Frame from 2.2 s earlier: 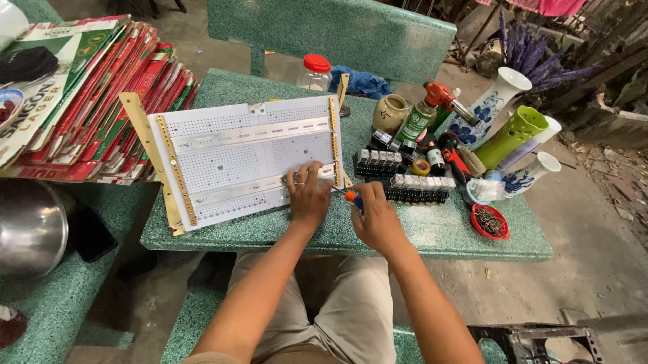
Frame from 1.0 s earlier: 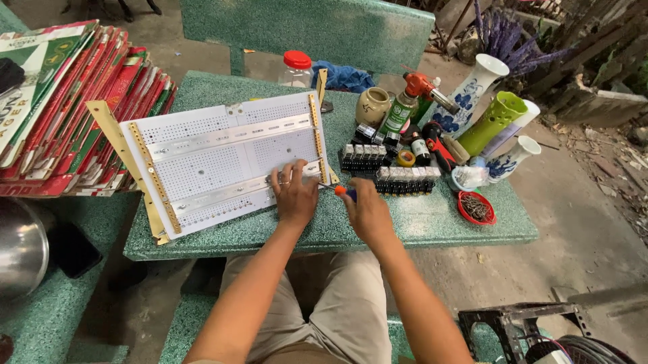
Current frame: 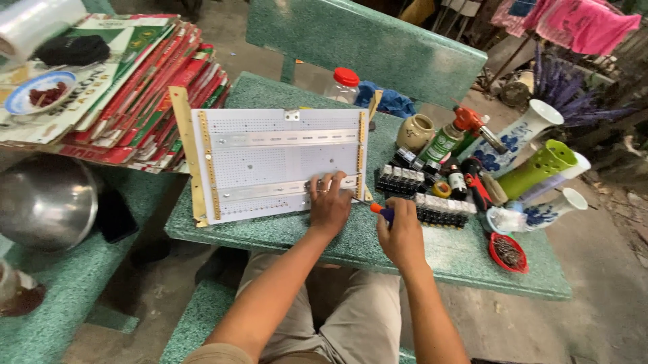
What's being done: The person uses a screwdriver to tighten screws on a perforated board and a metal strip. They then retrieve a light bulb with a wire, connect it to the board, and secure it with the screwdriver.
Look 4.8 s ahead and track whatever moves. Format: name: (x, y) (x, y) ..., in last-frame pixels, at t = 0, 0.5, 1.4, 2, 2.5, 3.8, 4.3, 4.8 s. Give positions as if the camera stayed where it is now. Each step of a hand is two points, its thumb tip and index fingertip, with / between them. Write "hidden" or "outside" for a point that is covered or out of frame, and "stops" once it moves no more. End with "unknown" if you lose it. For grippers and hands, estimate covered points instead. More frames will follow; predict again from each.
orange and blue screwdriver: (377, 208) (374, 209) (229, 156) (216, 150) hidden hidden hidden hidden
left hand: (352, 194)/(350, 194) (348, 207)/(348, 198) (225, 154)/(223, 133) (223, 154)/(219, 133) (223, 140)/(227, 127) (220, 143)/(220, 131) stops
right hand: (380, 216)/(389, 204) (377, 206)/(387, 211) (237, 168)/(229, 158) (217, 161)/(224, 152) (212, 159)/(206, 153) (205, 159)/(214, 149) (214, 167)/(205, 158) (221, 165)/(210, 154)

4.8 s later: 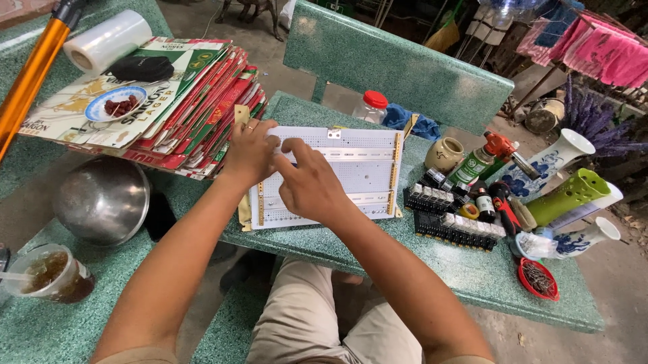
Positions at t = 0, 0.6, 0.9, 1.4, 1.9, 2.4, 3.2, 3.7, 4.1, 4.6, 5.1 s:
orange and blue screwdriver: hidden hidden hidden hidden (294, 174) (297, 173) (299, 171) (337, 210) (371, 244) (389, 277) (424, 272)
slotted metal rail: (344, 155) (341, 152) (342, 152) (343, 150) (345, 141) (350, 140) (352, 139) (366, 145) (393, 193) (394, 199) (423, 188)
left hand: (274, 156)/(276, 146) (275, 156)/(275, 144) (275, 155)/(274, 144) (276, 156)/(274, 145) (277, 153)/(274, 144) (283, 154)/(276, 148) (277, 161)/(281, 144) (278, 173)/(287, 156) (317, 242)/(320, 225) (330, 270)/(329, 252) (353, 265)/(352, 248)
right hand: (285, 174)/(278, 164) (287, 169)/(280, 160) (287, 171)/(278, 163) (287, 173)/(281, 167) (286, 178)/(283, 174) (286, 178)/(285, 175) (288, 178)/(289, 177) (319, 186)/(314, 181) (369, 245)/(381, 236) (397, 283)/(409, 286) (410, 265)/(410, 263)

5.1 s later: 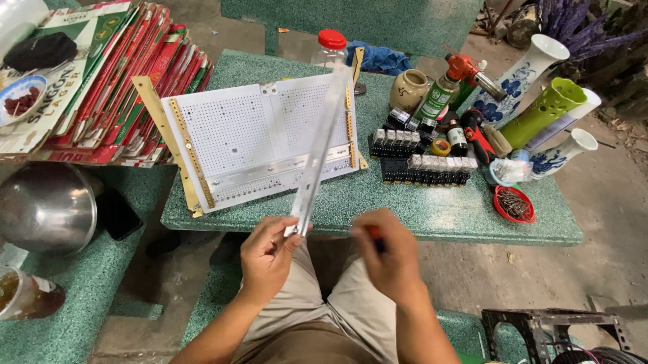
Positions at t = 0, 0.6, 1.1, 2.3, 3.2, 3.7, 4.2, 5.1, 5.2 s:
orange and blue screwdriver: (371, 234) (350, 245) (365, 242) (344, 211) (403, 209) (375, 204) (383, 205) (381, 180) (379, 179)
slotted metal rail: (321, 150) (383, 181) (406, 200) (380, 196) stops
left hand: (301, 238)/(296, 221) (323, 248)/(335, 232) (341, 239)/(354, 229) (323, 202)/(329, 196) (330, 177)/(332, 179) (335, 187)/(335, 182) (340, 188)/(338, 177) (351, 180)/(338, 172) (352, 181)/(338, 172)
right hand: (355, 230)/(355, 227) (331, 248)/(330, 241) (348, 245)/(349, 238) (331, 210)/(332, 209) (396, 207)/(407, 207) (385, 207)/(393, 212) (392, 206)/(399, 211) (388, 182)/(393, 187) (387, 180)/(392, 184)

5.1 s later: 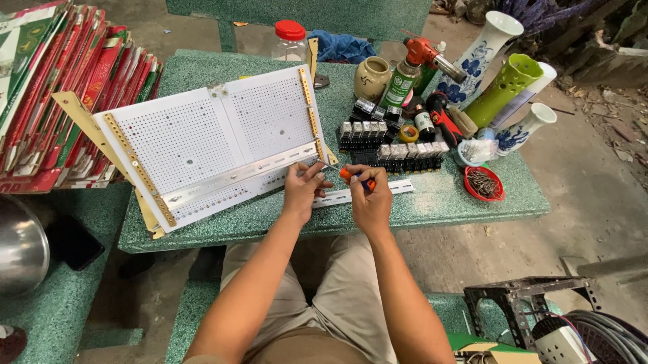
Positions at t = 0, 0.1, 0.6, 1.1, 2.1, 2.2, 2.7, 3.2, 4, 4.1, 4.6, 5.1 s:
left hand: (321, 176)/(306, 169) (321, 176)/(306, 170) (309, 165)/(306, 161) (298, 160)/(296, 146) (298, 158)/(296, 152) (298, 158)/(297, 152) (298, 158)/(296, 154) (298, 159)/(296, 156) stops
right hand: (356, 176)/(361, 180) (355, 174)/(360, 178) (350, 175)/(356, 170) (347, 173)/(351, 158) (348, 171)/(354, 159) (345, 167)/(357, 163) (346, 168)/(357, 159) (349, 174)/(356, 159) (349, 180)/(356, 165) (349, 176)/(357, 172) (345, 178)/(353, 167) (351, 175)/(355, 169)

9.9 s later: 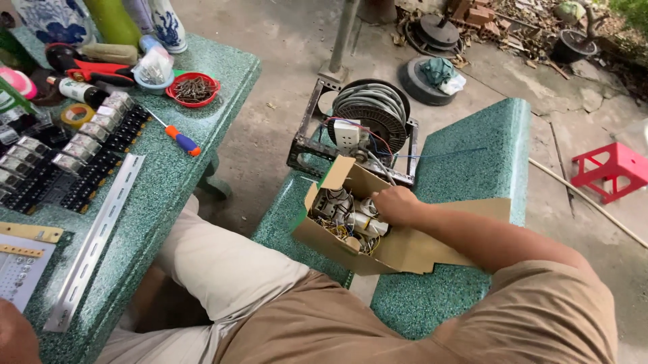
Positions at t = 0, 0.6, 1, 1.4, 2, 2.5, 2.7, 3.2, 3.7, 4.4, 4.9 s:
light bulb with socket and wire: (369, 209) (328, 196) (96, 278) outside outside outside outside outside outside outside outside
right hand: (381, 215)/(384, 204) (353, 201)/(342, 182) (144, 275)/(109, 234) (121, 356)/(47, 295) outside (130, 278)/(126, 276) (142, 314)/(77, 320) (140, 359)/(81, 346) outside (154, 332)/(109, 322) outside

